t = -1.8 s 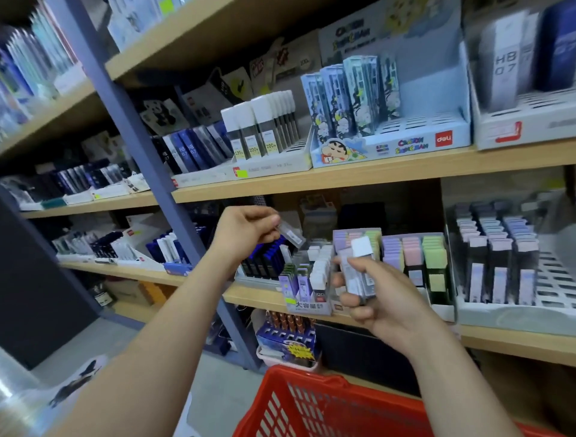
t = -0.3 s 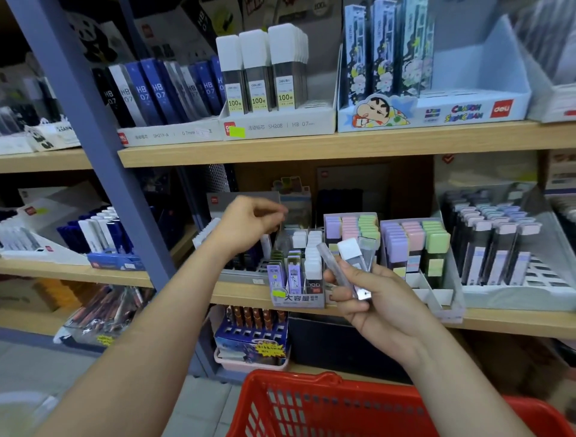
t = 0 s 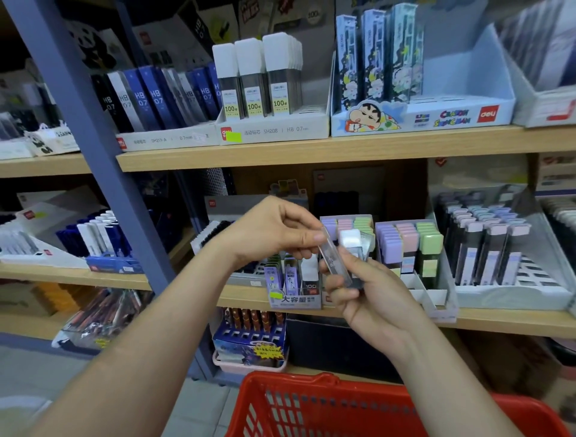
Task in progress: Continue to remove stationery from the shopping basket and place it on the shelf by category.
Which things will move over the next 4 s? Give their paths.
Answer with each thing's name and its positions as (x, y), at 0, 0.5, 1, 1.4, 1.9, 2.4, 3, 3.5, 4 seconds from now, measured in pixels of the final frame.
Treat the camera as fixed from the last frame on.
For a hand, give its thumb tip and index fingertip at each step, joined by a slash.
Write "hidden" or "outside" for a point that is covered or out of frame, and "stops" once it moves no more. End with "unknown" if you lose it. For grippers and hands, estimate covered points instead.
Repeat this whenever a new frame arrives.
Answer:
slim clear pencil lead case: (332, 257) (322, 253) (273, 243) (274, 245) hidden hidden hidden hidden hidden
white-capped pencil lead case: (354, 256) (348, 255) (344, 256) (325, 263) (317, 260) (313, 257) (283, 223) (292, 229) (287, 235)
white-capped pencil lead case: (365, 248) (359, 246) (356, 243) (345, 259) (341, 264) (339, 263) (357, 250) (351, 253) (363, 250)
left hand: (322, 239)/(324, 237) (310, 229)/(311, 226) (272, 232)/(270, 224) (274, 236)/(273, 228) (279, 250)/(276, 245) (292, 212)/(300, 223) (270, 212)/(278, 203) (287, 225)/(277, 225) (285, 220)/(283, 221)
right hand: (334, 250)/(314, 248) (327, 250)/(317, 254) (327, 255)/(324, 257) (320, 258)/(316, 263) (319, 266)/(312, 262) (315, 261)/(307, 260) (340, 251)/(325, 247) (350, 249)/(334, 233) (361, 246)/(356, 237)

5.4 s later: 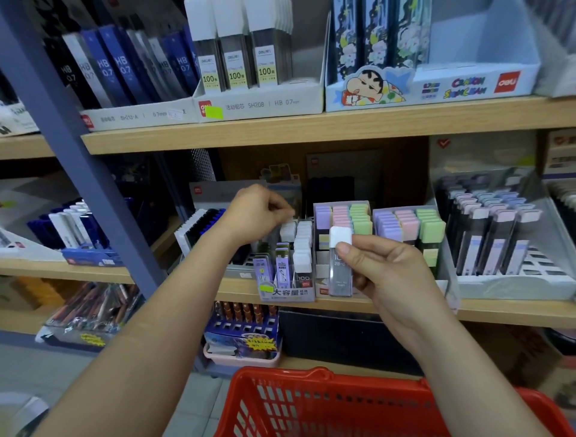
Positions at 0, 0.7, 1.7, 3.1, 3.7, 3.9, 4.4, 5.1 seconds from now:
white-capped pencil lead case: (340, 261) (277, 207) (285, 228) hidden hidden hidden hidden hidden
left hand: (293, 211)/(291, 214) (264, 195)/(270, 191) (287, 222)/(288, 214) (319, 379)/(333, 392) outside outside outside outside
right hand: (335, 247)/(335, 238) (331, 249)/(323, 247) (315, 268)/(300, 246) (357, 417)/(351, 421) outside outside outside outside

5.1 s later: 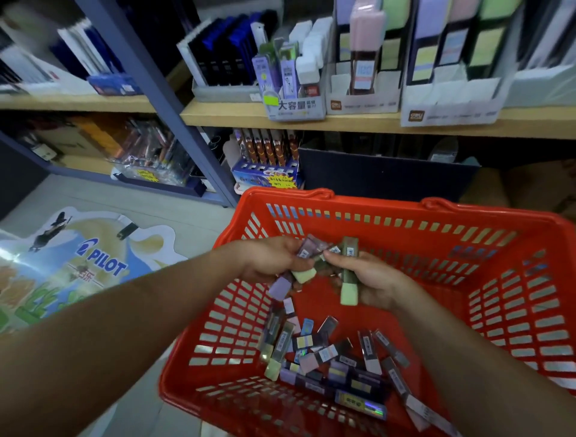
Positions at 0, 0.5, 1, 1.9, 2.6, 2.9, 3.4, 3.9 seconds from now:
green-capped pencil lead case: (312, 268) (323, 169) (363, 77) (424, 30) (395, 6) (394, 13) (396, 34) (393, 38)
purple-capped pencil lead case: (295, 268) (286, 111) outside outside outside outside outside outside
green-capped pencil lead case: (349, 270) (400, 200) (439, 146) (500, 106) (529, 102) (525, 95) (532, 92) (498, 106)
white-capped pencil lead case: hidden (379, 162) hidden hidden hidden hidden (537, 24) (501, 43)
slim clear pencil lead case: hidden hidden (429, 83) (509, 15) (531, 31) (509, 27) (502, 16) (472, 43)
left hand: (315, 263)/(321, 263) (311, 143)/(305, 146) (382, 3)/(354, 31) outside outside outside (402, 5)/outside outside
right hand: (322, 257)/(315, 262) (355, 192)/(354, 183) (399, 107)/(379, 105) (457, 42)/(441, 53) (495, 47)/(469, 37) (476, 51)/(454, 41) (481, 45)/(484, 62) (453, 63)/(446, 59)

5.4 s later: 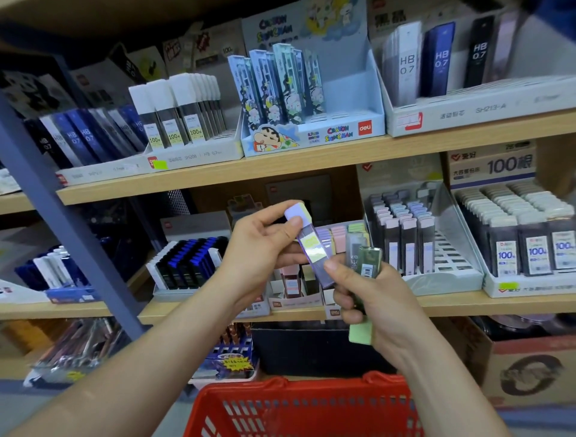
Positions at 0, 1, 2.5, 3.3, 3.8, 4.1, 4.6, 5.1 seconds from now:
purple-capped pencil lead case: (311, 243) (323, 254) (328, 269) (332, 273) stops
green-capped pencil lead case: (365, 296) (413, 297) (396, 306) (391, 294) (376, 276) (360, 256) (346, 235) (363, 257)
white-capped pencil lead case: hidden (408, 266) (390, 270) (382, 264) (390, 282) (413, 260) (436, 274) (415, 280)
slim clear pencil lead case: (355, 252) (387, 260) (361, 267) (324, 233) (344, 285) (311, 242) (318, 211) hidden
left hand: (299, 221)/(304, 205) (318, 234)/(325, 222) (328, 252)/(341, 238) (327, 244)/(343, 217) (378, 289)/(374, 274) (340, 237)/(343, 241) (345, 218)/(341, 210) (372, 234)/(363, 220)
right hand: (320, 264)/(325, 266) (379, 263)/(378, 261) (359, 275)/(362, 275) (374, 259)/(345, 251) (390, 240)/(375, 259) (387, 245)/(386, 260) (431, 255)/(409, 254) (406, 266)/(398, 264)

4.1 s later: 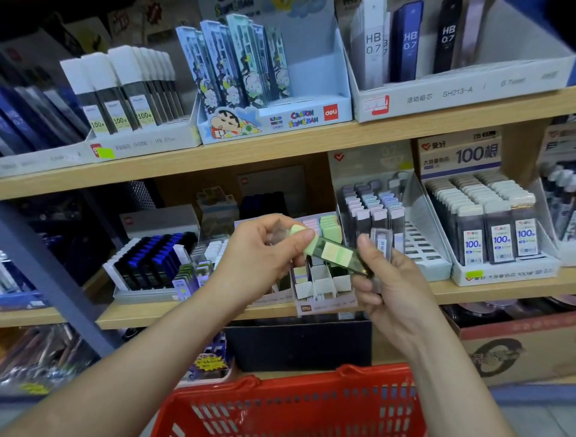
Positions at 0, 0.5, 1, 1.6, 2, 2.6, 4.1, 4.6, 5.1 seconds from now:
green-capped pencil lead case: (328, 250) (315, 228) (334, 250) stops
white-capped pencil lead case: (382, 252) (405, 265) (385, 272) (386, 265) (373, 264) (322, 227) (185, 239) (209, 255) hidden
slim clear pencil lead case: (277, 236) (285, 203) hidden hidden hidden (275, 214) (232, 270) (233, 267) (228, 273)
left hand: (307, 231)/(311, 235) (313, 210)/(309, 201) (343, 227)/(334, 212) (335, 225)/(330, 219) (340, 201)/(343, 207) (301, 206)/(310, 216) (174, 227)/(177, 220) (202, 247)/(208, 242) (210, 255)/(208, 253)
right hand: (355, 238)/(354, 254) (401, 247)/(380, 246) (376, 258)/(368, 257) (379, 267)/(373, 257) (371, 253)/(356, 249) (321, 251)/(297, 240) (233, 275)/(221, 269) (232, 272)/(222, 267) (231, 280)/(227, 266)

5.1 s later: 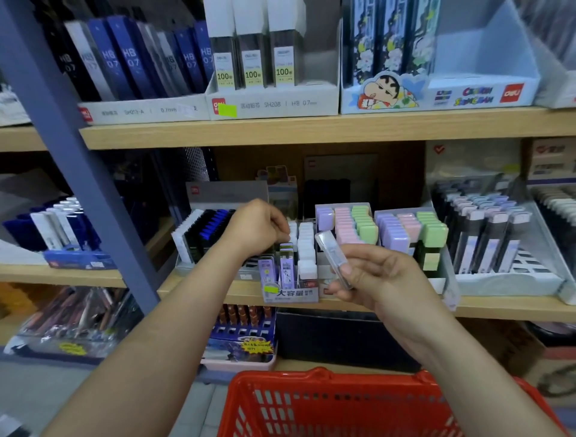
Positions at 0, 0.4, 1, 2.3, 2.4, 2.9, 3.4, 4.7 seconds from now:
slim clear pencil lead case: (335, 259) (311, 242) (259, 223) (270, 234) hidden hidden hidden hidden
left hand: (288, 237)/(288, 235) (301, 211)/(305, 219) (251, 210)/(257, 197) (261, 222)/(273, 219) (261, 216)/(275, 216) (327, 414)/(331, 435) outside outside
right hand: (339, 267)/(334, 252) (318, 260)/(318, 240) (306, 266)/(284, 243) (330, 271)/(311, 254) (341, 275)/(321, 267) outside outside outside

